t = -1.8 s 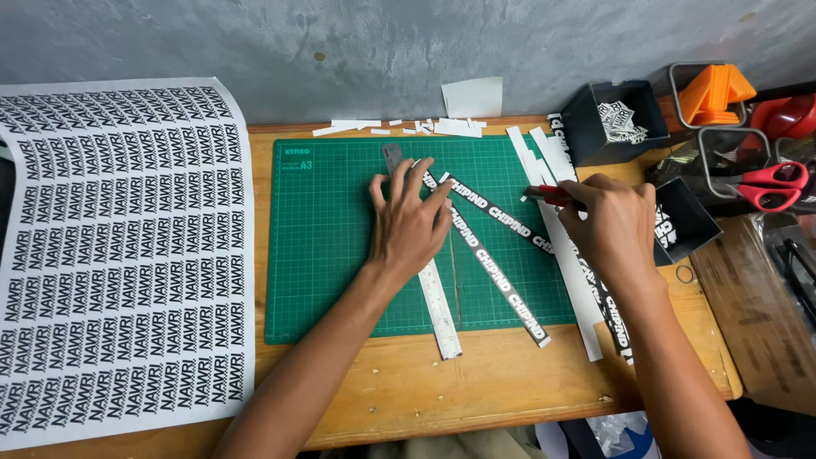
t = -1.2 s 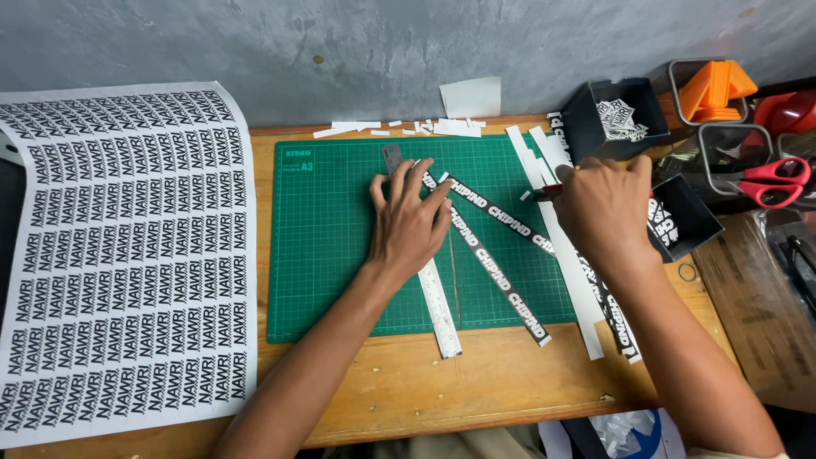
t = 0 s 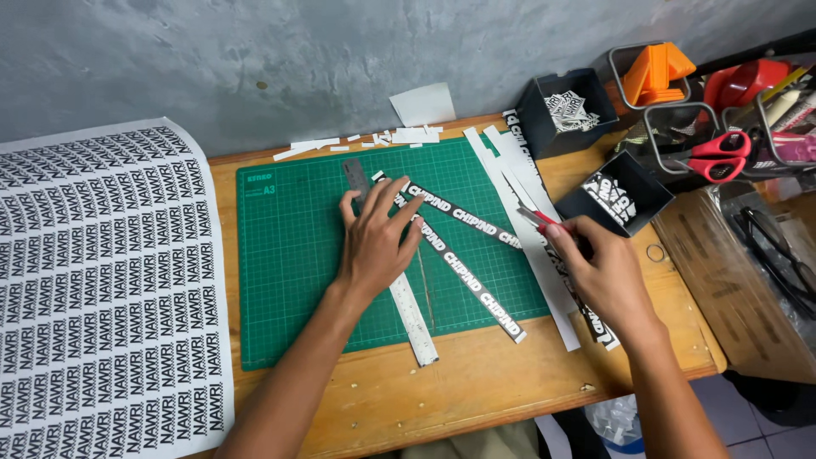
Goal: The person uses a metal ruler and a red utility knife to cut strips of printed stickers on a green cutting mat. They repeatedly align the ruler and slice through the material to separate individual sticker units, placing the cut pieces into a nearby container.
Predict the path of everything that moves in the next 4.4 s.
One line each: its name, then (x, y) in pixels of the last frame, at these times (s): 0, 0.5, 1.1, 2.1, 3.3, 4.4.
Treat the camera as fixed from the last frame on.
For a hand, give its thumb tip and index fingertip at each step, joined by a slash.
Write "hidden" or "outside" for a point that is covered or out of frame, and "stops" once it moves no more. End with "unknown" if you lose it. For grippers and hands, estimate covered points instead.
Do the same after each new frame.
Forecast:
red utility knife: (546, 226) (558, 225) (448, 258) (427, 225) (405, 183) (384, 152)
metal ruler: (391, 265) (397, 257) (395, 262) (383, 260) (377, 260) (371, 268)
CHIPIND sticker strip: (450, 259) (453, 257) (442, 250) (429, 247) (423, 246) (422, 243)
black container of CHIPIND stickers: (616, 198) (596, 166) stops
left hand: (417, 219)/(421, 202) (487, 276)/(495, 250) (401, 266)/(376, 216) (397, 282)/(365, 224) (371, 257)/(363, 221) (357, 254)/(360, 235)
right hand: (547, 229)/(553, 238) (548, 224)/(569, 231) (460, 270)/(449, 227) (430, 236)/(436, 223) (408, 187)/(416, 179) (399, 159)/(400, 153)

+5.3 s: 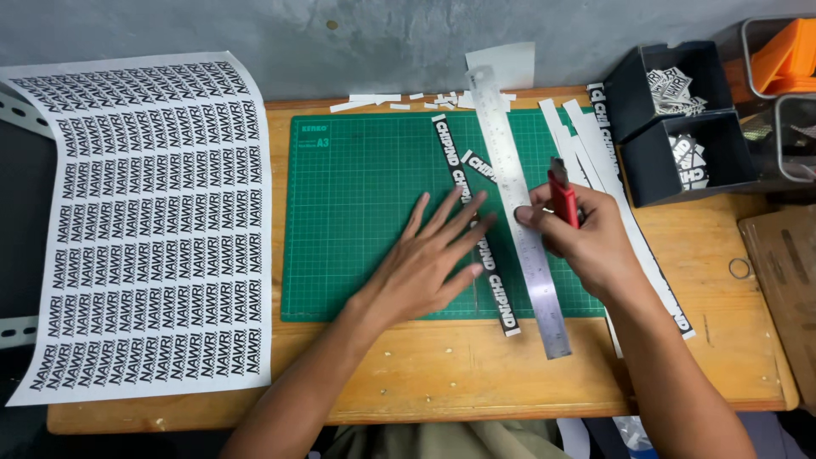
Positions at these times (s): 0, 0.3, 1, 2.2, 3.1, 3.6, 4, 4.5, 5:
red utility knife: (564, 198) (581, 194) (498, 244) (507, 224) (543, 192) (552, 188) (515, 206) (507, 208) (551, 184)
metal ruler: (519, 212) (535, 194) (481, 257) (481, 277) (498, 269) (506, 224) (501, 211) stops
CHIPIND sticker strip: (474, 223) (453, 228) (409, 238) (402, 233) (399, 232) (399, 228) (390, 230) (396, 209) (407, 196)
CHIPIND sticker strip: (487, 171) (487, 171) (487, 171) (527, 191) (615, 171) (636, 140) (606, 73) stops
left hand: (480, 265)/(492, 223) (473, 278)/(474, 226) (439, 251)/(435, 229) (475, 261)/(470, 218) (499, 270)/(502, 216) (507, 224)/(508, 172) (483, 222)/(472, 154) (479, 200)/(482, 128) (517, 222)/(508, 159)
right hand: (522, 213)/(526, 207) (536, 211)/(545, 208) (486, 261)/(485, 217) (524, 242)/(512, 188) (535, 205)/(559, 145) (545, 203)/(558, 144) (504, 228)/(518, 159) (507, 228)/(509, 170) (536, 193)/(545, 146)

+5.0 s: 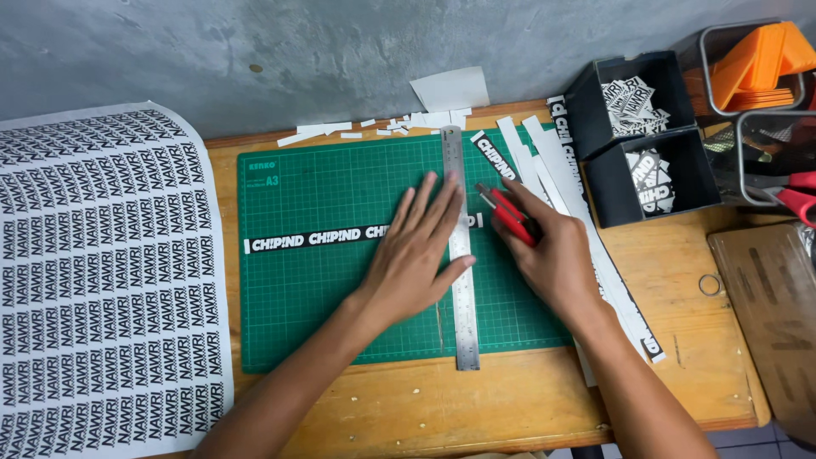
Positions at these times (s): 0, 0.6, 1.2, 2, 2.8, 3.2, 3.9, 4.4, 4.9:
red utility knife: (510, 215) (524, 209) (517, 210) (520, 201) (529, 193) (521, 196) (502, 229) (487, 236) (496, 262)
left hand: (478, 257)/(465, 190) (472, 252)/(464, 188) (483, 263)/(460, 189) (486, 263)/(474, 190) (486, 267)/(476, 196) (487, 269)/(475, 198) (487, 271)/(472, 216) (478, 274)/(470, 223) (483, 272)/(468, 225)
right hand: (495, 226)/(502, 175) (503, 215)/(512, 174) (507, 218)/(511, 178) (514, 216)/(524, 184) (520, 213)/(534, 179) (513, 218)/(525, 175) (502, 258)/(506, 209) (492, 278)/(494, 217) (504, 301)/(505, 243)

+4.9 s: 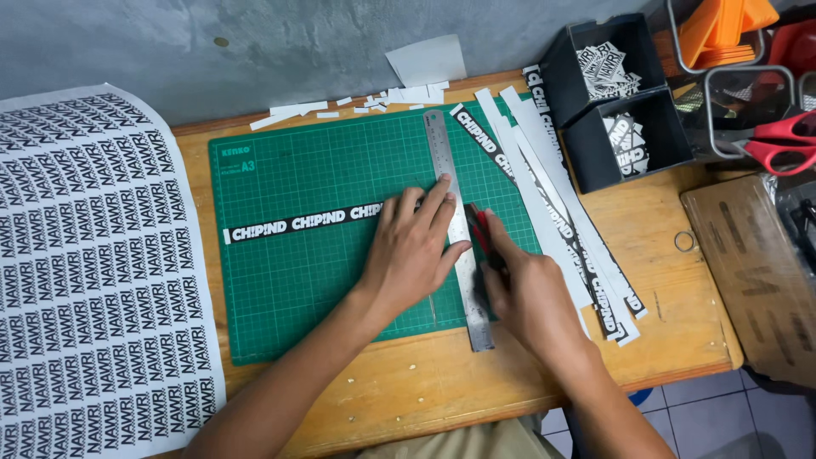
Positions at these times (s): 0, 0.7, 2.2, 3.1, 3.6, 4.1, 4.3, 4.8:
red utility knife: (482, 235) (520, 215) (498, 194) (481, 197) (504, 186) (594, 169) (544, 172) (508, 190)
CHIPIND sticker strip: (347, 215) (346, 213) (386, 210) (397, 210) stops
left hand: (470, 246)/(452, 200) (450, 262)/(449, 204) (395, 202)/(396, 145) (463, 250)/(437, 179) (467, 253)/(450, 179) (464, 250)/(453, 178) (471, 254)/(453, 177) (471, 254)/(454, 179)
right hand: (493, 272)/(489, 215) (524, 250)/(525, 194) (496, 219)/(501, 170) (476, 227)/(488, 198) (486, 211)/(497, 176) (568, 182)/(583, 159) (529, 199)/(552, 150) (500, 216)/(510, 167)

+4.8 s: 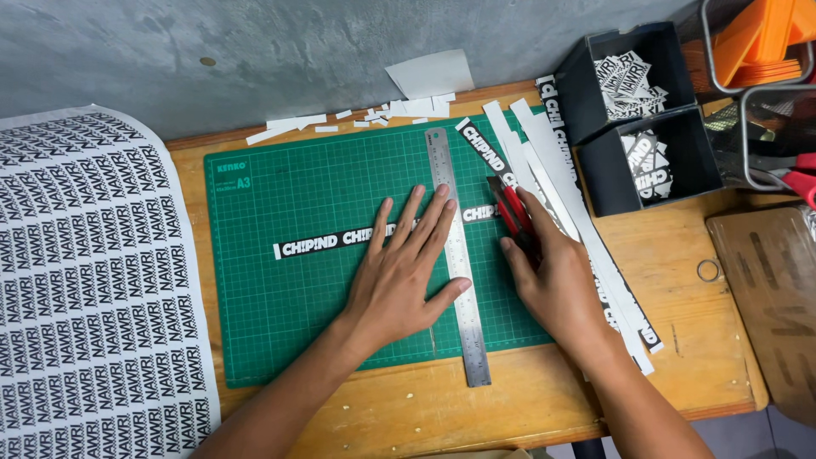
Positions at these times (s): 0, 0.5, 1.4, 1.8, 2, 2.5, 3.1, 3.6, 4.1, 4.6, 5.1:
red utility knife: (514, 214) (511, 217) (512, 217) (562, 204) (553, 207) (517, 259) (512, 267) (526, 246) (527, 239) (533, 229) (510, 233)
left hand: (472, 282)/(455, 201) (469, 280)/(456, 202) (477, 290)/(456, 199) (479, 290)/(458, 200) (481, 290)/(458, 200) (479, 290)/(456, 200) (477, 289)/(457, 200) (476, 287)/(456, 199) (476, 287)/(455, 200) (475, 288)/(456, 200) (471, 284)/(435, 210)
right hand: (505, 242)/(517, 188) (503, 242)/(516, 189) (503, 245)/(517, 189) (546, 230)/(571, 174) (544, 234)/(559, 179) (533, 284)/(509, 238) (532, 289)/(498, 250) (544, 269)/(520, 226) (542, 262)/(532, 221) (537, 250)/(532, 215) (511, 254)/(504, 209)

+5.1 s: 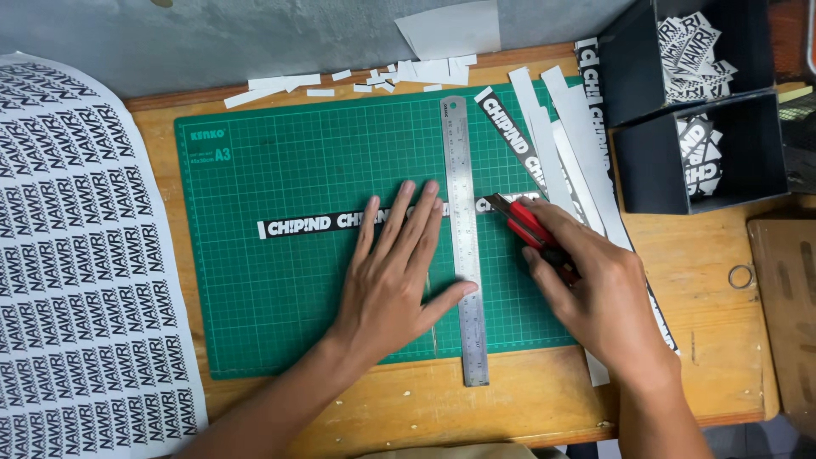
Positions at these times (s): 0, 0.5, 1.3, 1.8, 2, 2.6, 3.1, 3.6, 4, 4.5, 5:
red utility knife: (530, 231) (531, 232) (579, 211) (527, 227) (526, 229) (528, 227) (526, 230) (526, 231) (622, 193) (653, 193) (502, 238)
left hand: (480, 284)/(445, 200) (477, 287)/(443, 201) (479, 287)/(443, 201) (478, 284)/(443, 200) (479, 286)/(443, 201) (478, 281)/(462, 192) (478, 281)/(460, 201) (482, 279)/(470, 190) stops
right hand: (528, 255)/(525, 203) (530, 256)/(525, 206) (564, 232)/(581, 195) (521, 251)/(519, 199) (521, 255)/(519, 199) (524, 254)/(520, 201) (524, 256)/(519, 200) (523, 256)/(517, 201) (595, 212)/(620, 162) (632, 204)/(645, 170) (498, 270)/(509, 198)

